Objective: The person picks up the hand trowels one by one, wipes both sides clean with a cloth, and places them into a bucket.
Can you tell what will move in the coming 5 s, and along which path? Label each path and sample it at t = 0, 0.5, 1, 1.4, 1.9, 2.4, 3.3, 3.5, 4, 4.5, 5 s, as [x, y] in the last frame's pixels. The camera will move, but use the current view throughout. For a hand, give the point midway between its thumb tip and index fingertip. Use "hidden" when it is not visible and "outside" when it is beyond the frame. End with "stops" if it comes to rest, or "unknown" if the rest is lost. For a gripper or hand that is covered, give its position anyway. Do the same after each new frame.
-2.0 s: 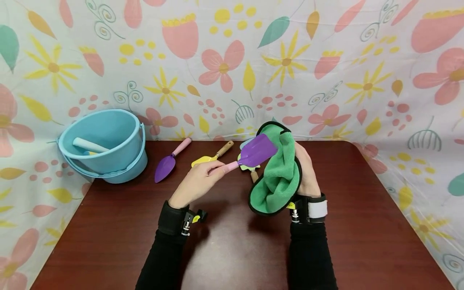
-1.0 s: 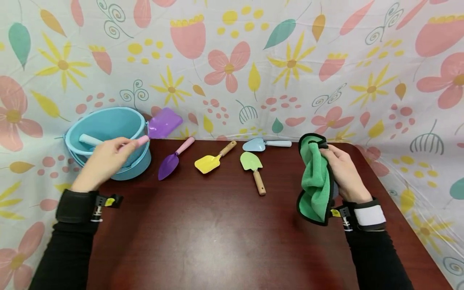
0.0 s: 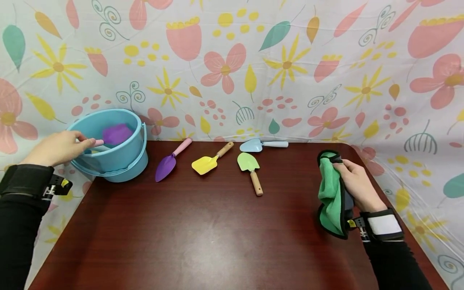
purple square shovel with pink handle: [110, 138] [114, 146] hidden hidden hidden [91, 152] stops
green cloth with black trim: [333, 194] [334, 203] [331, 209] [331, 209] [330, 206] [320, 197] [298, 189] [294, 188] [285, 187] [276, 186] [271, 181]
left hand: [98, 144] [108, 147] unknown
right hand: [339, 164] [341, 171] [338, 178] [338, 180] [337, 176] [329, 168] [307, 160] [302, 159] [293, 158] [284, 157] [277, 153]

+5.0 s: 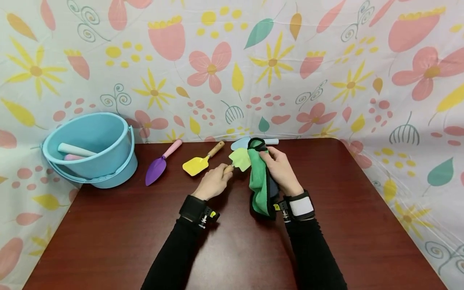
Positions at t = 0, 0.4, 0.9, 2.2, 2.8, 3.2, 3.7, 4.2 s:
green cloth with black trim: [261, 179] [250, 173] [243, 171] [266, 167] [255, 166] [245, 169] [253, 167] [270, 167]
light green trowel with wooden handle: [236, 164] [231, 157] [227, 158] [234, 155] [232, 152] [229, 151] [235, 163] [237, 152]
right hand: [266, 150] [257, 146] [247, 150] [276, 141] [263, 144] [249, 149] [261, 144] [282, 140]

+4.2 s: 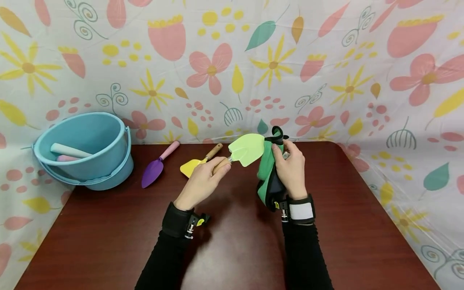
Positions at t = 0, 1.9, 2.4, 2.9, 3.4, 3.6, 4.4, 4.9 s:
green cloth with black trim: [270, 170] [259, 170] [256, 171] [237, 178] [243, 177] [247, 175] [259, 169] [252, 175]
light green trowel with wooden handle: [238, 155] [234, 152] [227, 146] [238, 149] [241, 154] [241, 156] [235, 153] [228, 146]
left hand: [238, 164] [232, 164] [227, 159] [235, 161] [236, 169] [235, 172] [230, 167] [227, 161]
right hand: [282, 143] [270, 145] [273, 143] [251, 147] [261, 145] [267, 144] [277, 140] [268, 145]

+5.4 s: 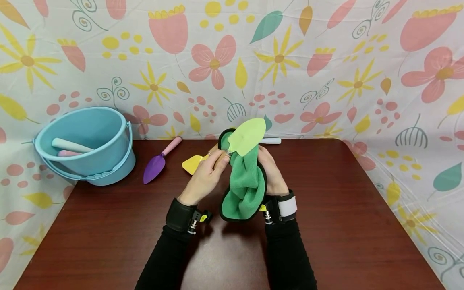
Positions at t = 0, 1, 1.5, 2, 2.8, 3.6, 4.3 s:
green cloth with black trim: [244, 177] [255, 171] [261, 168] [255, 174] [247, 175] [266, 167] [295, 168]
light green trowel with wooden handle: [238, 145] [241, 155] [239, 152] [234, 144] [236, 145] [225, 154] [153, 135]
left hand: [236, 160] [236, 169] [234, 166] [230, 160] [234, 161] [218, 167] [149, 146]
right hand: [256, 147] [276, 139] [282, 138] [272, 144] [265, 143] [286, 135] [305, 139]

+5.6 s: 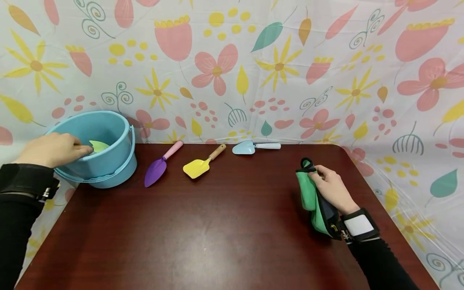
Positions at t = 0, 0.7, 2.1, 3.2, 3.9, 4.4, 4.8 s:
green cloth with black trim: [314, 199] [307, 210] [310, 215] [296, 206] [264, 184] [244, 168] [238, 162]
light green trowel with wooden handle: [96, 147] hidden [77, 154] stops
yellow shovel with wooden handle: [203, 164] [203, 164] [203, 164] [210, 166] [215, 153] [206, 141] [212, 140]
left hand: [92, 153] [103, 151] [216, 148] [212, 155] [207, 164] [213, 163] [221, 164]
right hand: [315, 171] [311, 184] [308, 190] [296, 181] [264, 158] [249, 141] [244, 141]

